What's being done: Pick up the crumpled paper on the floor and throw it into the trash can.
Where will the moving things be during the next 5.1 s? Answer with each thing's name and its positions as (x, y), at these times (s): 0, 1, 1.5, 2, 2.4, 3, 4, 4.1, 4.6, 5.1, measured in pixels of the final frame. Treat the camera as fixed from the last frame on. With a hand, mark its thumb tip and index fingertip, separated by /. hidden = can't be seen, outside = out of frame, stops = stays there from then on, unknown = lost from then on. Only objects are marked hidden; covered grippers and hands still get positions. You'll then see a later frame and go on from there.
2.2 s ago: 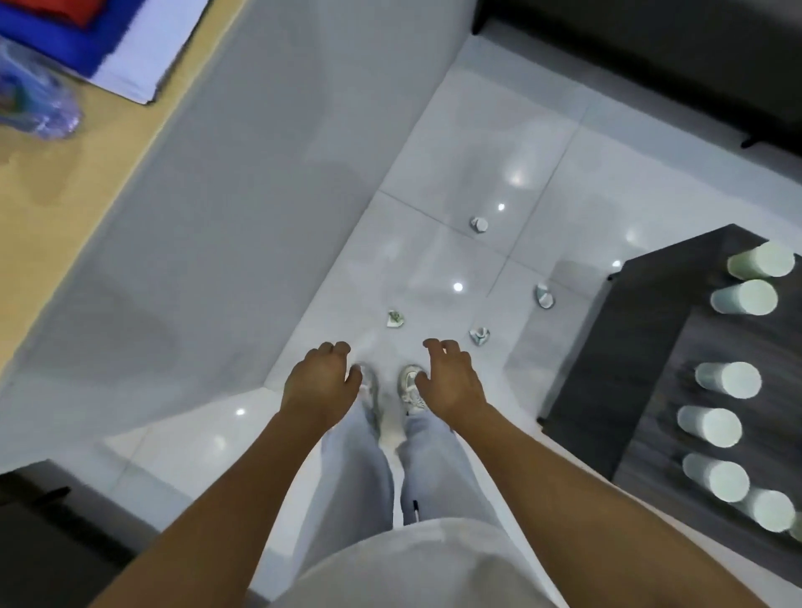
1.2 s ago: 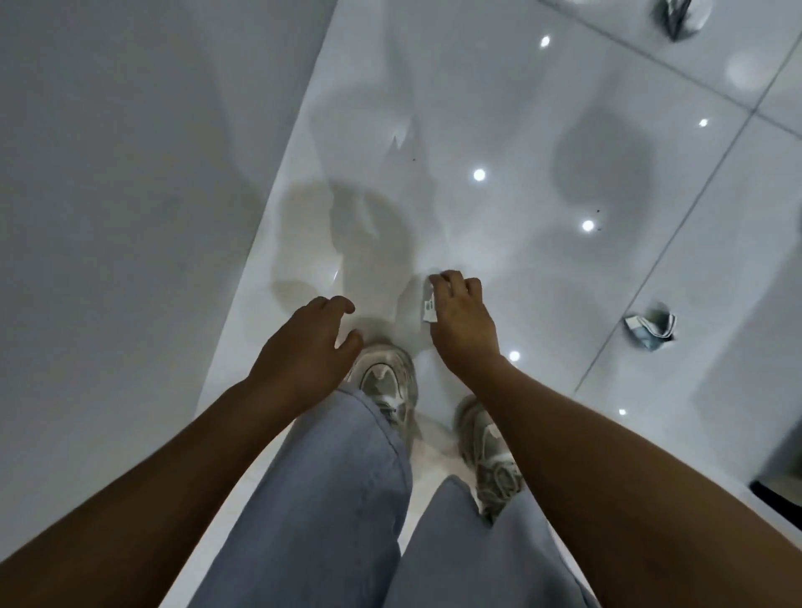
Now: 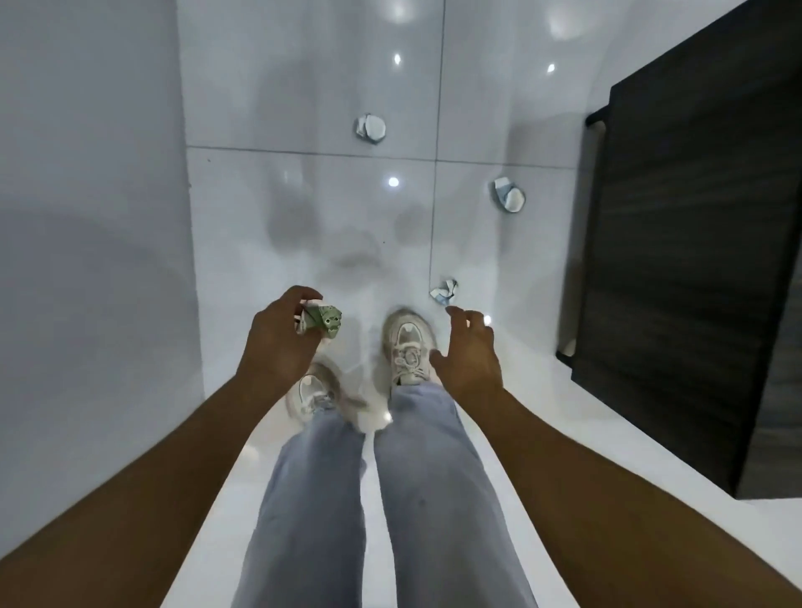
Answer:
crumpled green paper cup: (318, 320) (360, 242) (521, 297) outside outside outside outside outside outside outside
crumpled blue-white paper cup: (444, 291) (431, 290) (571, 378) outside outside outside outside outside outside outside
left hand: (320, 326)/(323, 300) (355, 242)/(364, 228) (489, 291)/(533, 247) outside outside outside outside outside outside outside
right hand: (435, 346)/(451, 303) (430, 290)/(431, 276) (579, 376)/(576, 319) outside outside outside outside outside outside outside

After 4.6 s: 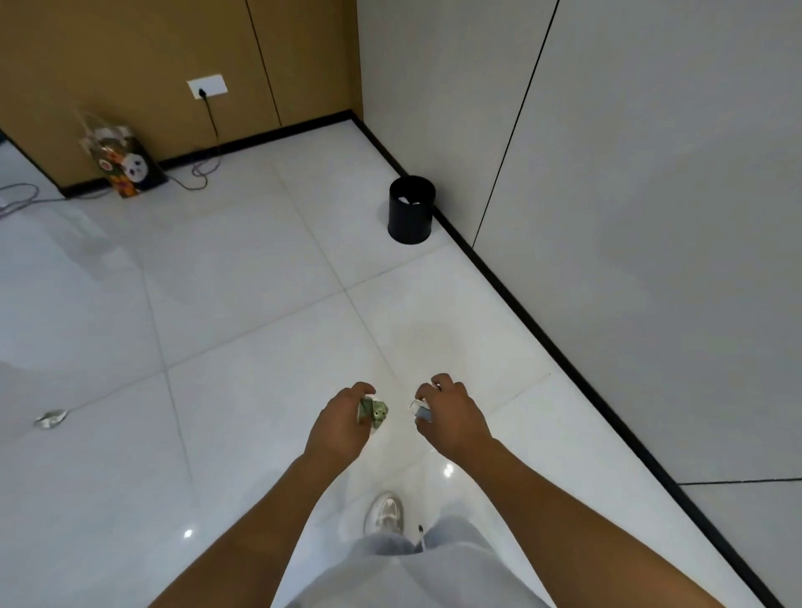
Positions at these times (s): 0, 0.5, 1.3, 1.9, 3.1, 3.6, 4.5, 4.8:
crumpled green paper cup: (372, 411) (406, 230) (396, 96) (404, 98) hidden hidden hidden hidden
crumpled blue-white paper cup: (421, 410) (438, 236) (423, 103) (431, 105) hidden hidden hidden hidden
left hand: (366, 416)/(373, 389) (398, 231)/(406, 220) (392, 94)/(395, 91) (402, 95)/(400, 95) (405, 122)/(397, 126) (374, 147)/(364, 158) (379, 408)/(373, 434) (362, 550)/(362, 579)
right hand: (420, 412)/(418, 391) (437, 236)/(435, 227) (423, 101)/(421, 99) (432, 103)/(429, 101) (415, 117)/(407, 116) (378, 145)/(366, 149) (368, 380)/(349, 404) (344, 507)/(325, 540)

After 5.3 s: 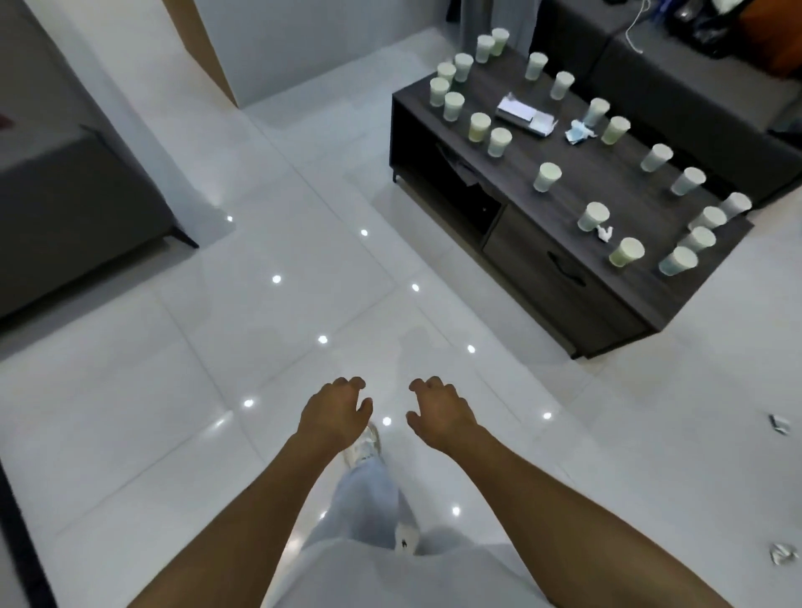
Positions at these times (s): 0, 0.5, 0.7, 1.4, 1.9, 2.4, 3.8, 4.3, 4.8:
crumpled white paper cup: hidden (406, 86) (406, 86) (406, 86) (406, 86) (406, 86) (404, 86) (416, 33) (436, 39)
left hand: (368, 391)/(361, 376) (314, 196)/(310, 194) (313, 118)/(309, 119) outside outside outside (394, 63)/(394, 66) (419, 32)/(421, 35) (437, 39)/(440, 42)
right hand: (410, 407)/(414, 384) (347, 207)/(353, 198) (341, 135)/(346, 129) (311, 2)/(319, 3) outside outside (404, 86)/(408, 84) (411, 34)/(423, 34) (430, 60)/(441, 69)

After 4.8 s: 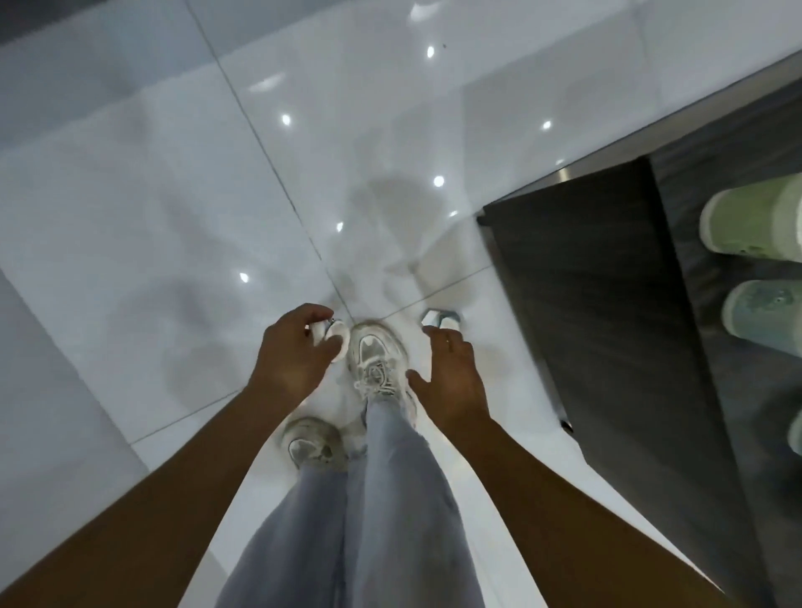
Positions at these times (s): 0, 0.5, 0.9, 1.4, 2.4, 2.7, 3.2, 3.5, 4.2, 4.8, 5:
crumpled white paper cup: (331, 335) (335, 306) (340, 291) (488, 494) outside outside outside outside outside outside outside
crushed blue-white paper cup: (441, 321) (432, 322) (433, 326) (569, 483) outside outside outside outside outside outside outside
left hand: (338, 333)/(333, 313) (344, 306)/(343, 293) (351, 292)/(350, 279) (545, 555)/(530, 462) outside outside outside outside outside outside outside
right hand: (406, 364)/(426, 320) (428, 337)/(432, 305) (427, 334)/(427, 307) (614, 589)/(650, 475) outside outside outside outside outside outside outside

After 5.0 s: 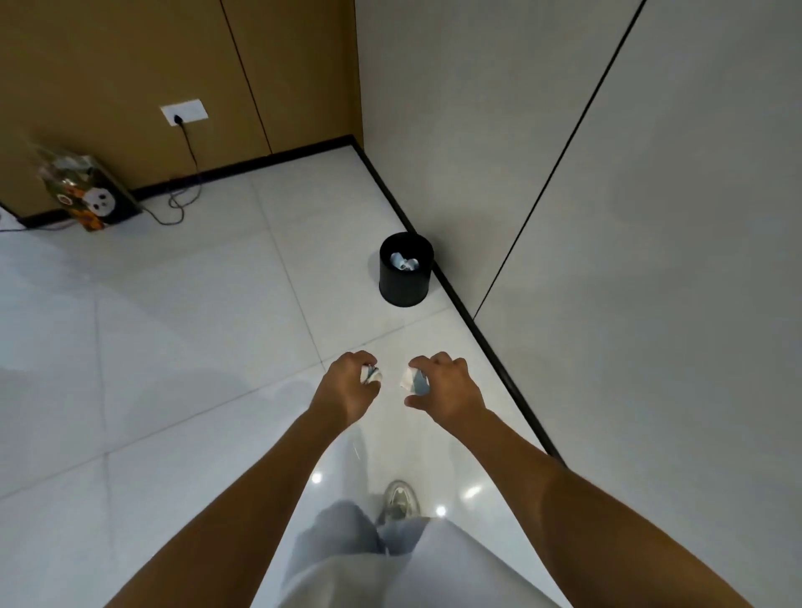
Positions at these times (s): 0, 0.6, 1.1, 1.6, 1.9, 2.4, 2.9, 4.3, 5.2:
crumpled white paper cup: (371, 374) (365, 213) (370, 184) (392, 209) (410, 209) hidden hidden hidden hidden
crushed blue-white paper cup: (416, 381) (411, 278) (411, 249) (404, 247) (404, 247) (404, 247) hidden hidden hidden
left hand: (376, 376)/(374, 360) (369, 214)/(370, 212) (371, 186)/(371, 185) (395, 207)/(392, 206) (415, 206)/(406, 208) (381, 185)/(374, 193) (324, 246)/(318, 262) outside outside
right hand: (408, 395)/(412, 363) (398, 234)/(404, 220) (403, 197)/(404, 189) (410, 214)/(413, 214) (421, 207)/(423, 209) (386, 186)/(381, 186) (327, 236)/(317, 240) outside outside

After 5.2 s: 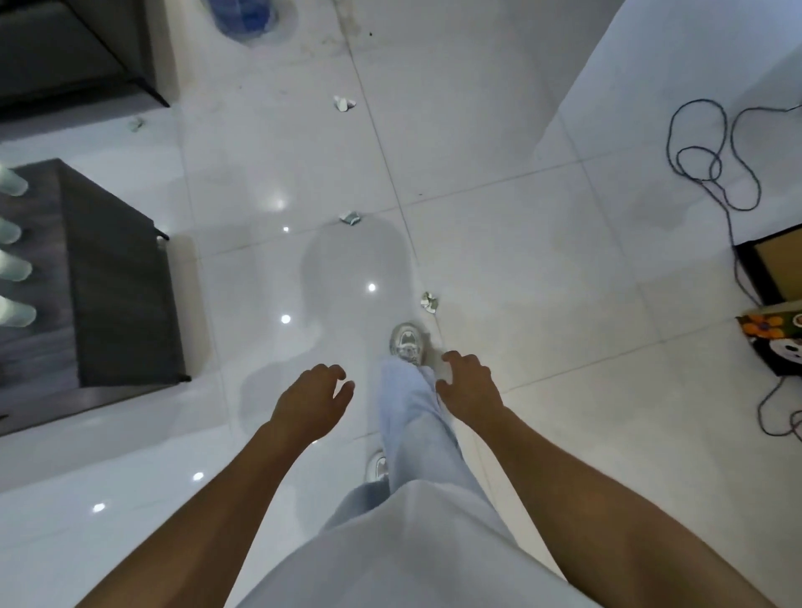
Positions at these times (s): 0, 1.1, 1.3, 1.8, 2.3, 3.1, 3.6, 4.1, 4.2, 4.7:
crumpled green-white paper cup: (429, 302) (427, 300) (424, 300) (352, 238) (306, 185) (304, 225) (291, 167) (297, 79) (306, 76) (462, 200)
flattened blue-white paper cup: (351, 218) (351, 218) (351, 218) (351, 218) (351, 218) (349, 219) (329, 164) (334, 91) (343, 92) (482, 250)
left hand: (350, 377)/(342, 371) (382, 269)/(381, 269) (379, 269)/(378, 271) (357, 232)/(355, 228) (309, 181)/(308, 179) (307, 223)/(306, 221) (293, 165)/(293, 163) (295, 77)/(300, 77) (304, 74)/(311, 74) (463, 196)/(473, 197)
right hand: (441, 380)/(446, 356) (418, 303)/(429, 291) (416, 303)/(421, 292) (345, 246)/(357, 220) (330, 195)/(336, 177) (353, 227)/(341, 217) (332, 168)/(325, 156) (335, 91)/(336, 70) (342, 93)/(347, 70) (473, 258)/(500, 234)

